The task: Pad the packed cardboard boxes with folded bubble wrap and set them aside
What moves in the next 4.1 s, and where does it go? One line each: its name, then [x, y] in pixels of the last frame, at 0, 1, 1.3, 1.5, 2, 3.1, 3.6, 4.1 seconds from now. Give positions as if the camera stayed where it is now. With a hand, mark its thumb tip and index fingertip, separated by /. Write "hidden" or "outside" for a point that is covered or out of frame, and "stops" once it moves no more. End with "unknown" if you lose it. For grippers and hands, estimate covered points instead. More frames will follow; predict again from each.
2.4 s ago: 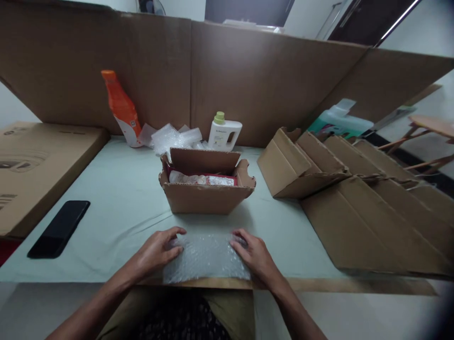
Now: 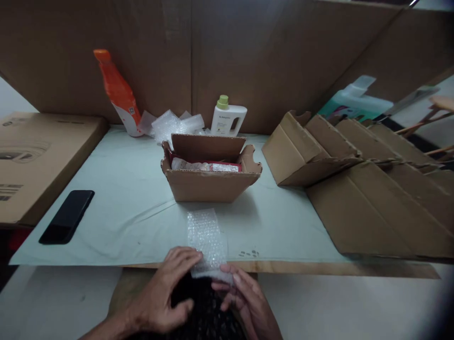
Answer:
cardboard box with red and white packet: [209, 175] [209, 175] [209, 175] [209, 175] [215, 167] [219, 173] [214, 155] [209, 173]
short bubble wrap sheet: [207, 244] [201, 232] [200, 237] [197, 244] [287, 154] hidden hidden hidden
left hand: [191, 292]/[206, 255] [192, 237]/[195, 226] [192, 241]/[191, 240] [200, 245]/[197, 252] [184, 181]/[193, 169] [191, 178]/[188, 162] [163, 173]/[163, 149] [170, 201]/[157, 160]
right hand: [231, 270]/[220, 268] [210, 246]/[206, 239] [210, 239]/[206, 240] [210, 249]/[210, 230] [286, 146]/[284, 144] [237, 187]/[237, 184] [229, 173]/[229, 164] [225, 182]/[225, 175]

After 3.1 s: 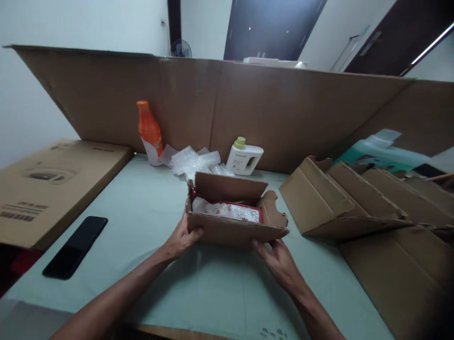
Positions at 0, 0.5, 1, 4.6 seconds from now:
cardboard box with red and white packet: [233, 215] [229, 202] [219, 214] hidden
left hand: [205, 224]/[201, 201] [181, 227]/[181, 192] [179, 247]/[171, 196] unknown
right hand: [255, 239]/[254, 232] [248, 227]/[247, 212] [241, 230]/[239, 219] [268, 264]/[262, 253]

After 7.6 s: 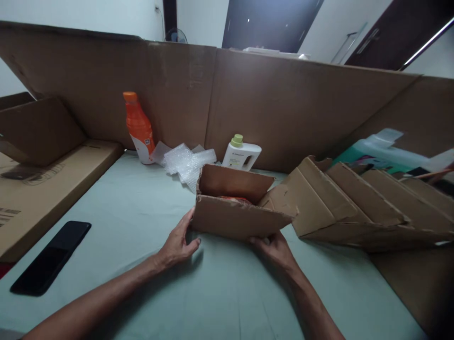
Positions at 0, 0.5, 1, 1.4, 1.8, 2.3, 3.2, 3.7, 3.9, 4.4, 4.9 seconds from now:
cardboard box with red cracker bag: [238, 208] [239, 209] [232, 208] [233, 209] [212, 195] stops
long bubble wrap sheet: [183, 163] [183, 163] [142, 233] [137, 293] [150, 336] [209, 321] [205, 273] [229, 294] [206, 311] [190, 331] [207, 298]
left hand: [195, 239]/[196, 209] [179, 156]/[175, 142] [121, 220]/[121, 227] [110, 299]/[118, 288] outside/[131, 321] [156, 292]/[165, 273] [180, 259]/[187, 243] [175, 284]/[180, 290] [164, 311]/[162, 312] outside outside
right hand: [251, 236]/[256, 224] [256, 242]/[260, 233] [253, 264]/[251, 252] [243, 248]/[250, 231] [225, 304]/[226, 252] [238, 296]/[237, 291] [236, 263]/[236, 255] [284, 286]/[284, 288] [278, 277]/[276, 277] outside/[210, 305] [209, 328]/[214, 299]

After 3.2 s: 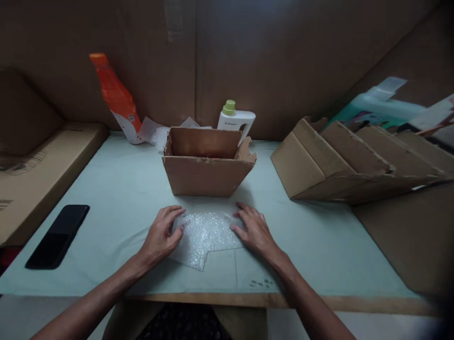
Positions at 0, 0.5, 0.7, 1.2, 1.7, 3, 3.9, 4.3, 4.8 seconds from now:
long bubble wrap sheet: [206, 236] [228, 252] [208, 268] [195, 283] [208, 259] [215, 242] [211, 232] [211, 241] [279, 119]
left hand: [181, 226]/[187, 213] [179, 246]/[183, 251] [171, 267]/[170, 268] [171, 309]/[175, 301] [171, 312]/[189, 291] [199, 252]/[205, 242] [198, 240]/[207, 232] [207, 244]/[206, 241] [185, 172]/[196, 167]
right hand: [234, 226]/[234, 220] [276, 235]/[276, 237] [270, 229]/[269, 230] [228, 294]/[211, 259] [212, 276]/[215, 256] [227, 268]/[225, 256] [217, 245]/[214, 233] [216, 249]/[212, 234] [281, 141]/[282, 140]

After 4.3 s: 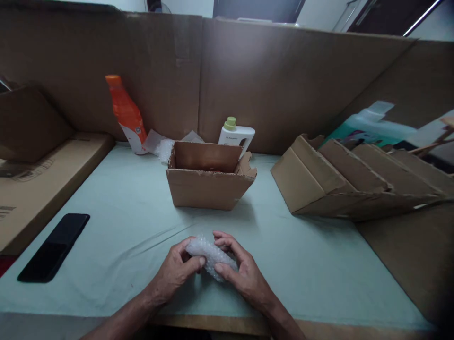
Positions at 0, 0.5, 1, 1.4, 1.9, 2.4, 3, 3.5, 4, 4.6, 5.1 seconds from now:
cardboard box with red cracker bag: [209, 178] [211, 177] [212, 181] [211, 177] [212, 177] [213, 176] [214, 177] [229, 169] [225, 170] [220, 172] [201, 175]
long bubble wrap sheet: [211, 256] [265, 130] [192, 161] [185, 167] [199, 162] [211, 161] [216, 154] stops
left hand: [206, 258]/[205, 255] [187, 184]/[197, 179] [187, 196]/[198, 195] [188, 191]/[197, 189] [188, 187]/[197, 184] [184, 183]/[194, 172] [186, 182]/[184, 166] [188, 193]/[179, 167] [180, 201]/[168, 173] [180, 198]/[173, 171] [159, 202]/[145, 171]
right hand: [215, 265]/[212, 247] [278, 159]/[279, 157] [203, 163]/[204, 164] [190, 167]/[190, 169] [210, 158]/[206, 161] [225, 167]/[223, 169] [234, 189]/[233, 184] [251, 187]/[251, 181] [247, 189]/[247, 183] [253, 192]/[253, 185] [229, 188]/[230, 176]

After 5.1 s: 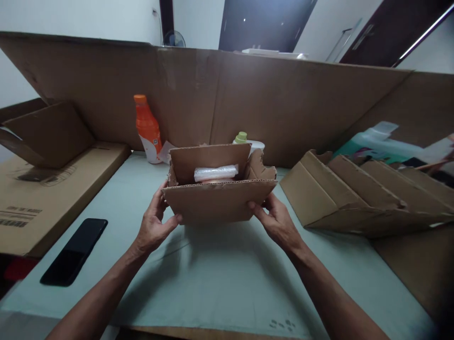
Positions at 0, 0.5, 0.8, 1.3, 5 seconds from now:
cardboard box with red cracker bag: [216, 187] [217, 196] [221, 198] [219, 201] hidden
cardboard box with white item: [422, 274] [422, 274] [422, 274] [422, 274] outside
left hand: [181, 212]/[166, 182] [186, 222]/[174, 189] [190, 224]/[170, 183] [192, 228]/[174, 183] [208, 291]/[212, 272]
right hand: [248, 201]/[246, 189] [249, 206]/[245, 197] [254, 207]/[250, 197] [254, 210]/[249, 199] outside

